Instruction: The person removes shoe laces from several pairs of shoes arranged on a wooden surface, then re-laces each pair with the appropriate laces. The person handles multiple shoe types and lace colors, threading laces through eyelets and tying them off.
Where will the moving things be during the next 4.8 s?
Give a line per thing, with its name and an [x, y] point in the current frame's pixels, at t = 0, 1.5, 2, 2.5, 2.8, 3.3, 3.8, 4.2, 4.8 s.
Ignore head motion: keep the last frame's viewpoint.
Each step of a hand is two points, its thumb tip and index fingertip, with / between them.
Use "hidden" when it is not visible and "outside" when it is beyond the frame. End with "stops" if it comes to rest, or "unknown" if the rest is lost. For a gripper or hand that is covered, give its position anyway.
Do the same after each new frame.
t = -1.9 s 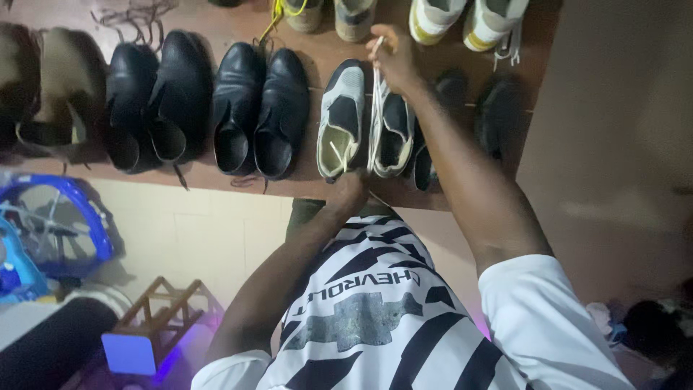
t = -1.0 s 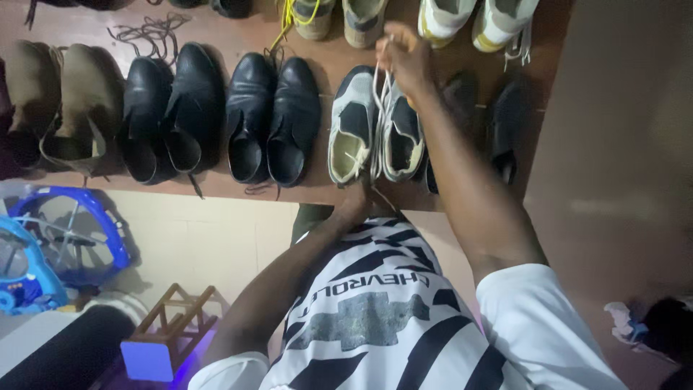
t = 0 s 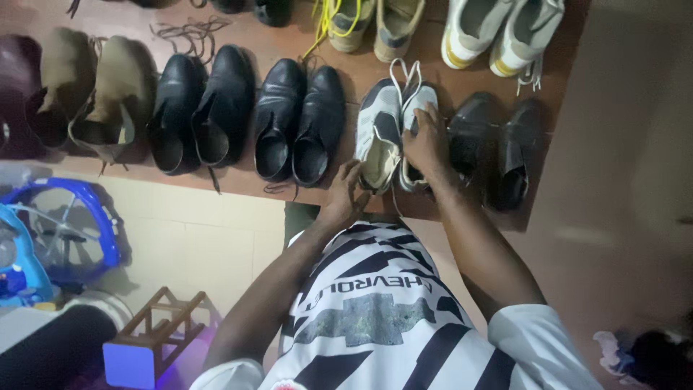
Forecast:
thin brown shoelaces: [191, 36] [187, 116] [77, 118] [122, 120] [172, 107] [275, 161] [381, 214] [433, 274] [446, 250]
grey and navy sneaker, left of pair: [379, 134] [377, 155] stops
grey and navy sneaker, right of pair: [417, 132] [419, 154] stops
left hand: [365, 192]/[360, 163] [97, 79]/[123, 82] outside outside [122, 116]/[145, 130] [243, 164]/[271, 158] [412, 251]/[417, 252] [522, 302]/[523, 302] [551, 253]/[556, 254]
right hand: [408, 131]/[418, 110] [151, 121]/[155, 122] [187, 52]/[190, 48] [141, 23]/[143, 20] [129, 83]/[119, 96] [253, 208]/[252, 198] [431, 284]/[432, 269] [492, 337]/[490, 330] [495, 312]/[491, 301]

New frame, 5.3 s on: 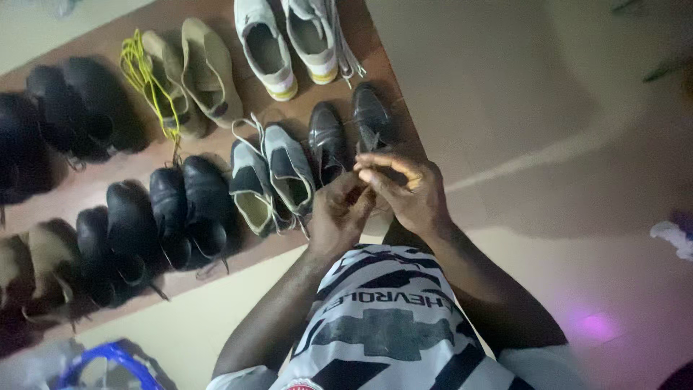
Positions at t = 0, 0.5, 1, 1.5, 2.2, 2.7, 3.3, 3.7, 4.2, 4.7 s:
thin brown shoelaces: [358, 173] [337, 168] [364, 176] [382, 177] [427, 102] [441, 120] [437, 113] [420, 104] stops
glossy dark dress shoe, left of pair: [327, 146] [327, 146] [327, 146] [327, 146] [327, 146] [327, 146] [327, 146] [354, 142] [363, 144] [354, 145]
glossy dark dress shoe, right of pair: [374, 122] [374, 122] [374, 122] [374, 122] [374, 122] [374, 122] [374, 122] [405, 121] [399, 129] [389, 127]
left hand: [372, 188]/[374, 180] [349, 176]/[354, 156] [311, 173]/[315, 164] [292, 207]/[286, 197] [428, 161]/[435, 160] [463, 179]/[461, 175] [430, 197]/[425, 186] [381, 200]/[368, 175] [385, 196]/[380, 176] [378, 188]/[368, 171]
right hand: [366, 173]/[364, 158] [354, 178]/[354, 147] [392, 177]/[375, 172] [445, 135]/[436, 150] [439, 39]/[433, 56] [422, 66]/[423, 74] [424, 71]/[422, 65] [418, 161]/[427, 121] [417, 160]/[421, 123] [405, 159]/[411, 120]

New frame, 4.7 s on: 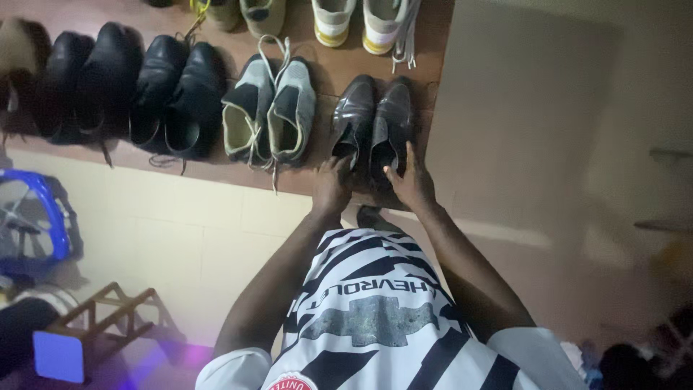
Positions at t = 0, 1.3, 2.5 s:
glossy dark dress shoe, left of pair: [352, 125] [238, 127] hidden
glossy dark dress shoe, right of pair: [392, 130] [263, 133] hidden
left hand: [347, 177]/[348, 157] [84, 242]/[97, 226] outside
right hand: [386, 167]/[413, 138] [166, 168]/[170, 151] [13, 168]/[15, 161]

